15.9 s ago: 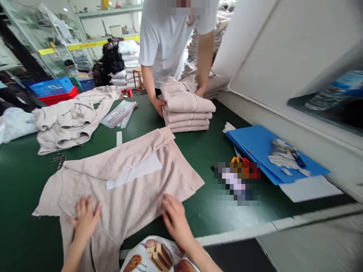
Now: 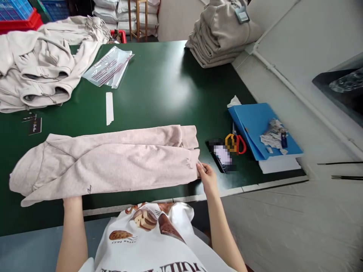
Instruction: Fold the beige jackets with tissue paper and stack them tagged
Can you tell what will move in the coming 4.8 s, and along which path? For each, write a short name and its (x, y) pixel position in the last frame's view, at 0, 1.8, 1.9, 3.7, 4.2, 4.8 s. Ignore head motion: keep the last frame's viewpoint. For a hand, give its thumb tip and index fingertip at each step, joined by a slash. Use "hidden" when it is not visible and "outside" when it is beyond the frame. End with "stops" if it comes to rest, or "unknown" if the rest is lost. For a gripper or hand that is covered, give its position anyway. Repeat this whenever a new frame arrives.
beige zip-up jacket: (108, 162) (152, 160) (149, 153) (142, 140) (112, 101) (143, 140)
left hand: (58, 171)/(67, 160) (122, 175)/(132, 162) (136, 194)/(147, 181) unknown
right hand: (199, 163)/(199, 164) (206, 179)/(206, 183) (205, 170)/(203, 173) (140, 103)/(141, 111) (143, 82)/(139, 84) (181, 153)/(177, 154)

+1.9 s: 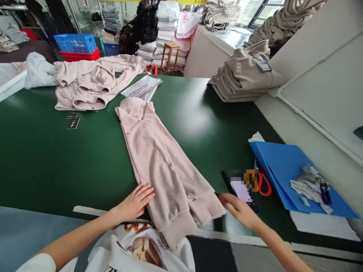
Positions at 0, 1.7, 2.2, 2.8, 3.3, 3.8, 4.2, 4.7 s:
beige zip-up jacket: (162, 166) (158, 153) (146, 115) (158, 152) (158, 170) (160, 193) stops
black hang tags with barcode label: hidden hidden hidden (165, 150) (189, 172) stops
right hand: (219, 200)/(216, 203) (163, 119)/(161, 127) (171, 103)/(167, 104) (195, 174)/(189, 174) (200, 176)/(201, 169) (192, 203)/(191, 207) (199, 206)/(193, 209) (202, 203)/(199, 214)

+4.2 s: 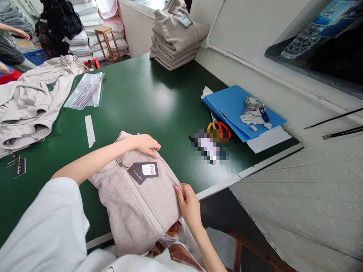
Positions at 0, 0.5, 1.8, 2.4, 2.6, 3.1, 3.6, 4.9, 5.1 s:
beige zip-up jacket: (139, 196) (142, 193) (141, 191) (144, 169) (141, 126) (131, 84) (129, 82) (130, 160) (130, 159)
black hang tags with barcode label: (143, 172) (143, 172) (158, 164) (135, 74) (135, 74) (135, 74) (135, 74) (127, 141) (129, 143)
left hand: (155, 159)/(153, 154) (161, 157)/(158, 155) (112, 183)/(114, 184) (125, 189)/(129, 189) (117, 147)/(124, 147) (117, 141)/(114, 134) (100, 137)/(94, 133) (92, 143)/(96, 141) (91, 146)/(94, 144)
right hand: (176, 186)/(176, 190) (178, 182)/(183, 191) (151, 166)/(150, 157) unknown

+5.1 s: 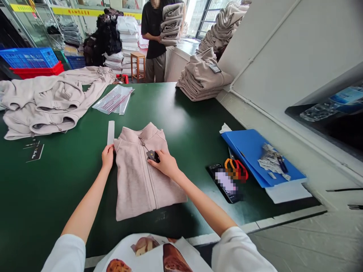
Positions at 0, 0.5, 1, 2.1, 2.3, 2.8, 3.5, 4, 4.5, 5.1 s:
black hang tags with barcode label: (153, 156) (152, 159) (154, 163) (156, 164) (157, 164) (153, 161) (154, 161) (154, 162) (154, 165) (149, 166)
left hand: (111, 148)/(114, 147) (149, 162)/(148, 159) (147, 159)/(147, 165) (148, 159)/(149, 162) (150, 160)/(151, 164) (149, 159)/(149, 165) (148, 162)/(148, 157) (149, 158)/(147, 152) (148, 159)/(147, 159) (147, 159)/(148, 161)
right hand: (148, 161)/(154, 155) (150, 163)/(151, 152) (153, 162)/(151, 154) (146, 145)/(150, 146) (136, 152)/(140, 156) (153, 161)/(162, 161) (154, 161)/(156, 162) (153, 160)/(154, 161) (153, 162)/(156, 162) (149, 168)/(154, 167)

